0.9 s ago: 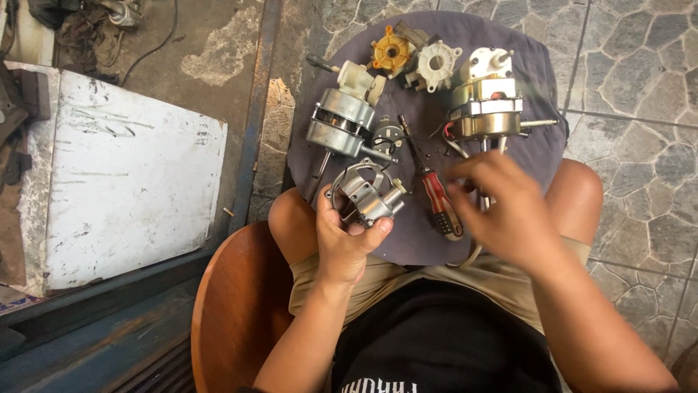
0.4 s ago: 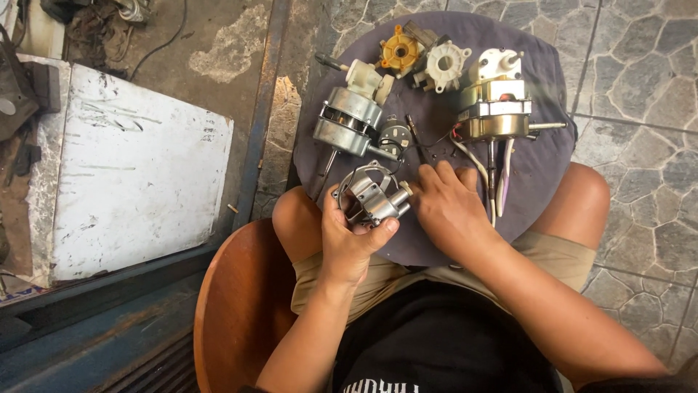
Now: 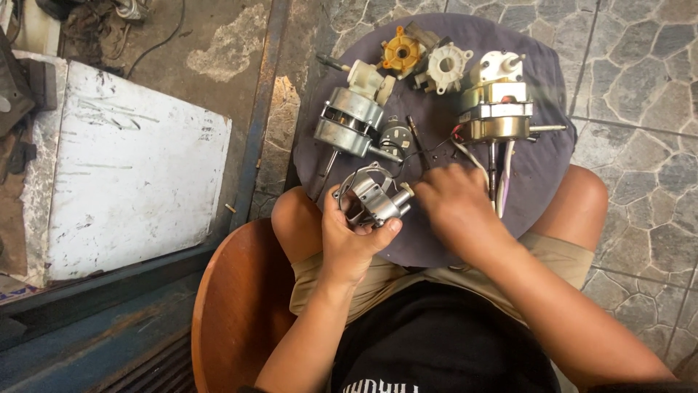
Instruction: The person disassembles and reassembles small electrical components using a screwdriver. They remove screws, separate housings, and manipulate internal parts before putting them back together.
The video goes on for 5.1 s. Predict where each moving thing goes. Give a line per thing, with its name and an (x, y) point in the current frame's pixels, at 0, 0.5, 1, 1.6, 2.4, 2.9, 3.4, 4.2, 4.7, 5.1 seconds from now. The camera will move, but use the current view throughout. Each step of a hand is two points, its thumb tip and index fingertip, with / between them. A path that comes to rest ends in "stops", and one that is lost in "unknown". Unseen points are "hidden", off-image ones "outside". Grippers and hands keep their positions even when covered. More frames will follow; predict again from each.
silver metal motor housing with small attached motor: (373, 196) (385, 206) (391, 207) (389, 206) (392, 206) stops
left hand: (406, 218)/(362, 183) (424, 232)/(369, 192) (425, 233)/(378, 201) (418, 230)/(378, 204) (416, 230)/(379, 204) (421, 230)/(385, 207) (414, 229)/(383, 206) (429, 234)/(382, 204) (428, 230)/(381, 200) (427, 227)/(383, 201)
right hand: (425, 198)/(421, 199) (406, 203)/(422, 191) (406, 197)/(421, 193) (409, 202)/(413, 196) (412, 204)/(412, 197) (413, 206)/(417, 197) (414, 205)/(412, 199) (415, 195)/(423, 185) (416, 192)/(417, 190) (413, 201)/(416, 188)

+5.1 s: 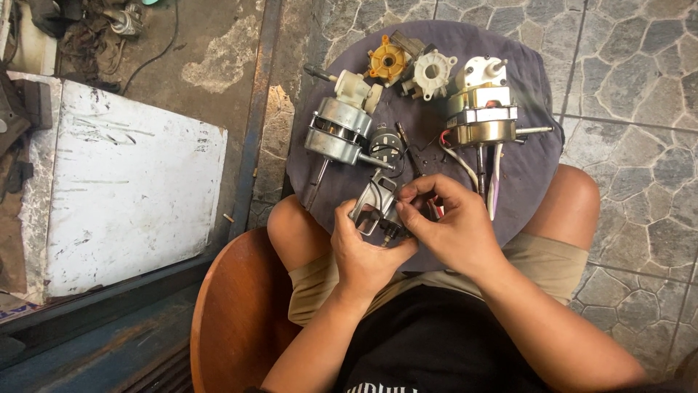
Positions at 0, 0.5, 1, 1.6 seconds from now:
left hand: (413, 231)/(368, 207) (407, 233)/(370, 213) (407, 232)/(370, 214) (399, 230)/(370, 213)

